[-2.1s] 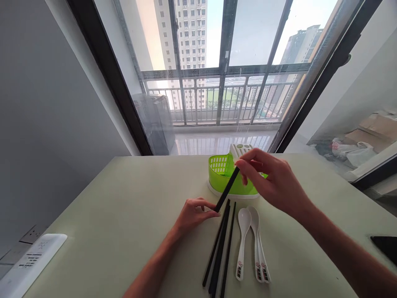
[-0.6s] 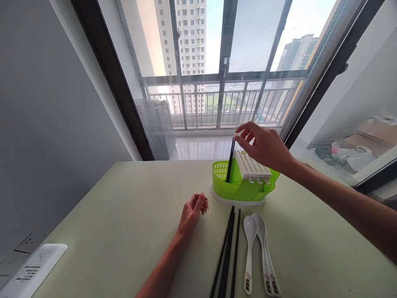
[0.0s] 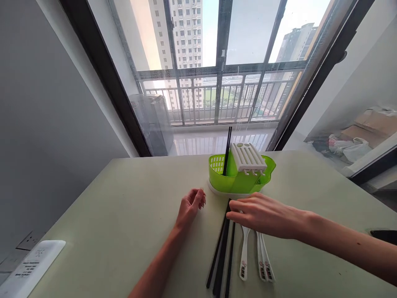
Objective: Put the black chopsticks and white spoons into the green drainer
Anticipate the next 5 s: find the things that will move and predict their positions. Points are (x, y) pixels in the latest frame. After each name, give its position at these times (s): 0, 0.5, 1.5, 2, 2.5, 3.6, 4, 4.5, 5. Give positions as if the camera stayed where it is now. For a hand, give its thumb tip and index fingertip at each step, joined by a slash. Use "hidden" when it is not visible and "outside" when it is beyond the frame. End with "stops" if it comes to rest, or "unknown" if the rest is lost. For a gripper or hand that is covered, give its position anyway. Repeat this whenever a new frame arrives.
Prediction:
pair of black chopsticks: (220, 246) (220, 245) (212, 232) (215, 226) (220, 209) (216, 199) (216, 196) (216, 197) (231, 150)
left hand: (203, 189)/(206, 199) (204, 189)/(206, 199) (205, 190)/(206, 200) (207, 192)/(207, 201) (219, 209)/(225, 223) (218, 207)/(222, 203) (219, 210)/(223, 206) (219, 210)/(223, 208) (216, 202)/(217, 197)
right hand: (239, 213)/(239, 221) (231, 221)/(231, 227) (219, 214)/(224, 219) (219, 210)/(224, 214) (231, 203)/(234, 210) (215, 184)/(220, 193) (216, 180)/(222, 191) (217, 177)/(223, 186) (246, 111)/(250, 123)

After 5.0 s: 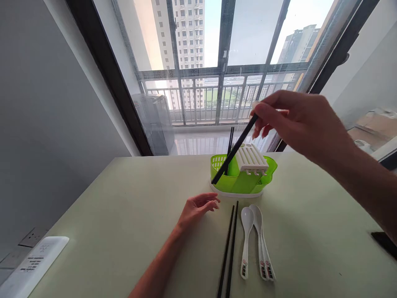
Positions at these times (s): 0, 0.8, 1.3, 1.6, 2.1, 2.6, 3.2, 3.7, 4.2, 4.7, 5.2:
pair of black chopsticks: (236, 149) (226, 156) (228, 152) stops
pair of black chopsticks: (230, 250) (230, 250) (230, 250) (230, 250) (229, 250) (231, 247) (235, 199) (218, 190) (226, 192) (227, 195) (256, 130)
left hand: (217, 202)/(218, 197) (213, 194)/(216, 200) (213, 194)/(216, 201) (213, 194)/(216, 201) (212, 194)/(216, 200) (213, 195)/(216, 201) (224, 207)/(229, 216) (221, 203)/(226, 214) (226, 207)/(232, 208) (228, 211)/(234, 217) (226, 210)/(227, 206)
right hand: (250, 111)/(253, 124) (226, 134)/(229, 140) (227, 141)/(226, 139) (227, 199)/(228, 201) (237, 229)/(237, 235) (231, 228)/(236, 234) (249, 195)/(245, 203) (233, 168)/(236, 142) (225, 179)/(241, 192) (227, 177)/(234, 185) (294, 88)/(289, 104)

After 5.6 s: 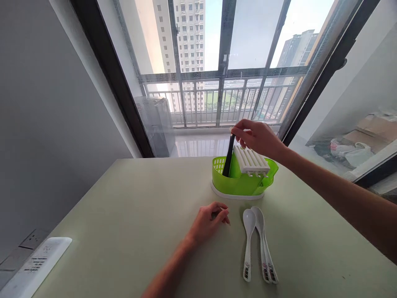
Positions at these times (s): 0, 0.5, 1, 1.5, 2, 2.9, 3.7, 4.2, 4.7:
white spoon: (248, 242) (248, 242) (248, 242) (248, 242) (247, 245) (239, 152) (231, 172) stops
left hand: (228, 210)/(229, 213) (227, 210)/(228, 215) (228, 209)/(229, 216) (228, 209)/(229, 216) (228, 208)/(230, 217) (227, 207)/(229, 215) (227, 207)/(230, 216) (226, 207)/(229, 216) (243, 221)/(237, 214)
right hand: (231, 131)/(235, 137) (234, 129)/(235, 127) (263, 208)/(261, 207) (252, 210)/(255, 213) (246, 210)/(252, 219) (252, 150)/(253, 150) (241, 177)/(236, 179) (264, 192)/(259, 187) (269, 192)/(266, 192)

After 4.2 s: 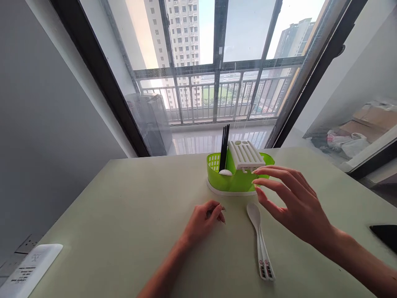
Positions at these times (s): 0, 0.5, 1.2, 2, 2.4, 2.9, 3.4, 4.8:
white spoon: (258, 238) (258, 238) (259, 238) (271, 236) (215, 136) (216, 158) (217, 165) (216, 163)
white spoon: (264, 248) (264, 248) (264, 248) (264, 248) (264, 248) (264, 248) (264, 248) (242, 190)
left hand: (221, 205)/(225, 214) (239, 218)/(234, 212) (249, 206)/(241, 199) (254, 198)/(251, 202) (194, 135)/(187, 131) (206, 160)/(208, 158) (209, 166)/(212, 165) (245, 188)/(240, 164)
right hand: (259, 190)/(254, 185) (265, 187)/(262, 187) (263, 186)/(259, 185) stops

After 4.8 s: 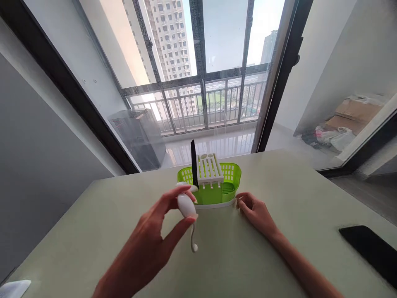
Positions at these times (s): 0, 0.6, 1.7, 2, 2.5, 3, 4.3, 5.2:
green plastic drainer: (210, 184) (210, 184) (210, 184) (210, 185) (225, 177) (249, 167) stops
white spoon: (190, 219) (175, 170) (222, 160) stops
left hand: (192, 217)/(190, 190) (176, 172)/(170, 164) (161, 185)/(166, 180) (163, 204)/(167, 205) (164, 208)/(169, 210) (165, 208)/(170, 210) (171, 220)/(163, 232) (171, 220)/(157, 234)
right hand: (238, 200)/(236, 199) (237, 201)/(235, 202) (243, 200)/(244, 193) (231, 206)/(228, 196) (243, 190)/(244, 185) (267, 179)/(269, 171) (219, 207)/(217, 210) (219, 208)/(217, 211)

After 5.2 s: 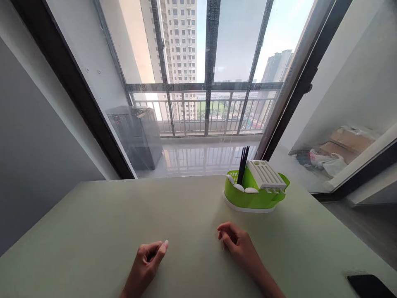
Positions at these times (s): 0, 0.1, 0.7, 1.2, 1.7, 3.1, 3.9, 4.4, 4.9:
green plastic drainer: (256, 188) (256, 188) (256, 188) (256, 188) (256, 188) (256, 188) (232, 197) (214, 204) (208, 207)
left hand: (168, 243)/(150, 258) (169, 243)/(150, 259) (170, 243)/(153, 257) (172, 242)/(155, 256) (172, 241)/(157, 255) (173, 240)/(158, 254) stops
right hand: (222, 232)/(218, 234) (222, 232)/(218, 233) (222, 230)/(217, 232) (222, 230)/(218, 233) (224, 228)/(220, 229) (261, 214)/(272, 200) unknown

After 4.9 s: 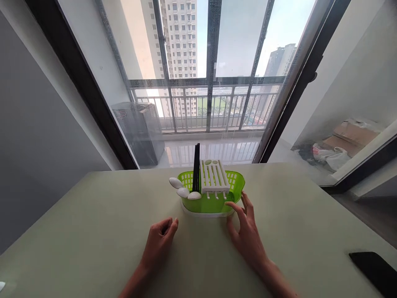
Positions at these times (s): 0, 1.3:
left hand: (178, 220)/(165, 233) (201, 156)/(195, 153)
right hand: (229, 218)/(225, 205) (245, 207)/(252, 199)

